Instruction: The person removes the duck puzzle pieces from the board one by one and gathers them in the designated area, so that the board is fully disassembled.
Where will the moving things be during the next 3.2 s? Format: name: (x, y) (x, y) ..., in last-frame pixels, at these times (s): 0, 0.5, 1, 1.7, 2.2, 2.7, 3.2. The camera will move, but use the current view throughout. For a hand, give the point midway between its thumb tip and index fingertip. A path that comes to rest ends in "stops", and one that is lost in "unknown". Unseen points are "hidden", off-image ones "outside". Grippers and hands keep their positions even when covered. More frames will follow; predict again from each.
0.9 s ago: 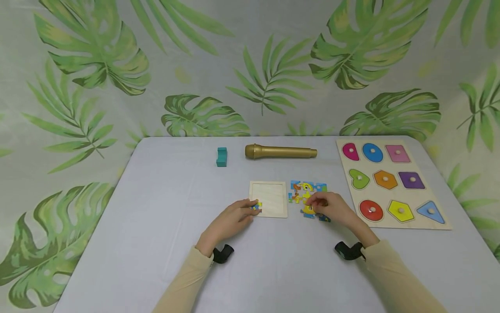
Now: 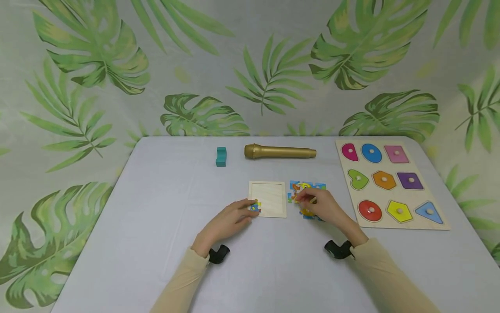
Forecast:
blue and green jigsaw piece: (255, 206) (255, 206) (256, 206) (261, 205) (292, 202) (296, 209) (294, 211)
right hand: (301, 202) (269, 204) (264, 202) (267, 197) (296, 195) (300, 201) (298, 204)

